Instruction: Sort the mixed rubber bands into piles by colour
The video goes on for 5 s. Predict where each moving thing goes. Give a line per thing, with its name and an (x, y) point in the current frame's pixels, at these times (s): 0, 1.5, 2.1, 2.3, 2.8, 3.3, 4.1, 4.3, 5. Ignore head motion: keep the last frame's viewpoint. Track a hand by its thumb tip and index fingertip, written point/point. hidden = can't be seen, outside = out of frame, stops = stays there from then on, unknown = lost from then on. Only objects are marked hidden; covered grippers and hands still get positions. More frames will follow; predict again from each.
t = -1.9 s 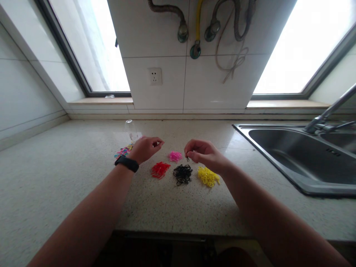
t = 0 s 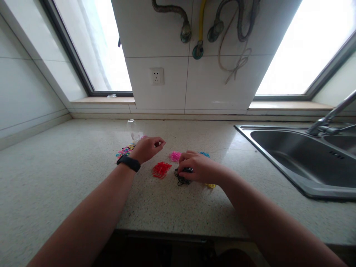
blue rubber band: hidden hidden hidden hidden hidden (153, 143) (166, 143) (169, 142) (173, 144)
left hand: (164, 144)/(165, 145) (161, 142)/(161, 143) (147, 138)/(146, 139) (144, 144)/(143, 144) (144, 148)/(144, 149) (153, 142)/(153, 143) (164, 141)/(165, 141) (166, 143)/(166, 142) (169, 145)/(169, 145)
right hand: (181, 175)/(180, 175) (208, 139)/(207, 142) (206, 141)/(205, 143) stops

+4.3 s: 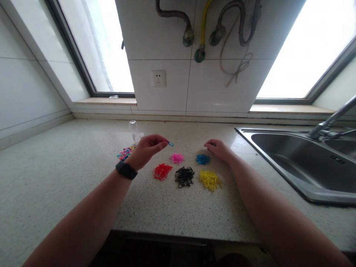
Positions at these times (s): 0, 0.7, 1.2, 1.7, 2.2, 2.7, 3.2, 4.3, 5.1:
blue rubber band: (171, 144) (175, 146) (181, 153) (198, 156) (200, 156) hidden hidden hidden hidden
left hand: (167, 144)/(167, 144) (170, 147)/(171, 146) (176, 155)/(176, 154) (195, 157)/(195, 157) (199, 158)/(197, 158) (196, 157)/(195, 156) (199, 161)/(202, 159) (192, 156)/(200, 155) (140, 137)/(141, 142)

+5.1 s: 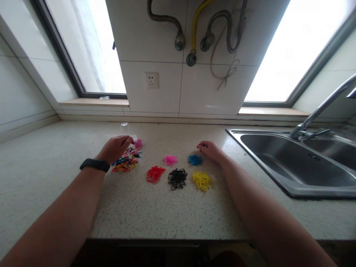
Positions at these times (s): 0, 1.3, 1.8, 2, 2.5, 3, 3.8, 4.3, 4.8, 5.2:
black rubber band: hidden hidden hidden hidden (140, 153) (169, 150) (185, 148) (185, 148) (186, 149) (185, 153)
left hand: (132, 139)/(133, 145) (127, 133)/(133, 138) (129, 134)/(134, 139) (129, 134)/(134, 139) (130, 134)/(134, 140) (132, 136)/(135, 142) stops
right hand: (198, 147)/(197, 149) (139, 154)/(143, 154) (134, 156)/(139, 154) (135, 157)/(139, 153) (143, 153)/(144, 155) (172, 151)/(173, 153) (188, 149)/(188, 152) (188, 149)/(188, 152) (188, 149)/(189, 152) (186, 154)/(187, 155)

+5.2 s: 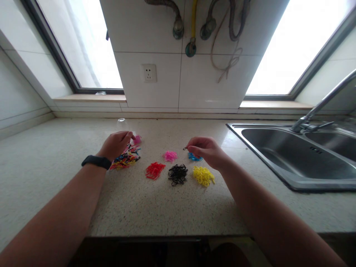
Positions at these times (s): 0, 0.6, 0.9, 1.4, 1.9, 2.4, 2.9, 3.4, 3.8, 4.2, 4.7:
black rubber band: (185, 148) (178, 165) hidden hidden hidden hidden hidden hidden hidden hidden hidden
left hand: (131, 134)/(134, 140) (132, 134)/(135, 140) (132, 134)/(135, 140) (133, 135)/(135, 141) (139, 147)/(140, 146) (140, 148)/(141, 148) (140, 148)/(140, 148) (138, 143)/(138, 144) (138, 144)/(138, 145) (139, 143)/(137, 145) (158, 145)/(158, 146)
right hand: (187, 149)/(187, 150) (182, 164)/(181, 165) (180, 167)/(180, 168) (187, 155)/(186, 156) (200, 141)/(199, 143) stops

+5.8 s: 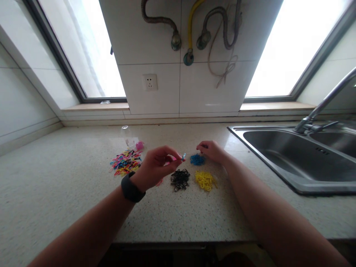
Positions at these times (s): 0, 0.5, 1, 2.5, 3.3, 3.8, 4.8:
blue rubber band: (184, 156) (191, 162) hidden hidden hidden hidden hidden
left hand: (182, 163)/(180, 160) (189, 166)/(189, 166) (192, 159)/(193, 160) (132, 138)/(134, 144) (125, 135)/(133, 141) (118, 131)/(132, 141) (120, 132)/(133, 142)
right hand: (198, 148)/(197, 150) (198, 146)/(197, 150) (198, 147)/(196, 150) (199, 147)/(197, 150) (176, 141)/(174, 144) (142, 157)/(144, 157) (140, 157)/(142, 156)

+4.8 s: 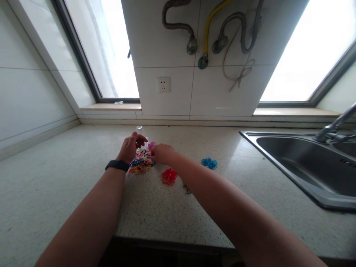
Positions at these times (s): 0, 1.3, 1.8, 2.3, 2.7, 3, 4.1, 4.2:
black rubber band: hidden (215, 144) (213, 157) (196, 172) hidden hidden hidden hidden
left hand: (136, 132)/(147, 142) (148, 136)/(152, 144) (147, 136)/(151, 144) (148, 137)/(152, 145) (149, 138)/(152, 146) (148, 148)/(147, 151) (151, 145)/(150, 147) (155, 142)/(155, 143)
right hand: (152, 157)/(153, 156) (215, 149)/(214, 150) (215, 157)/(215, 154) (199, 174)/(197, 173) (198, 179)/(195, 178) (198, 176)/(196, 175) (201, 170)/(199, 172) (201, 170)/(199, 171)

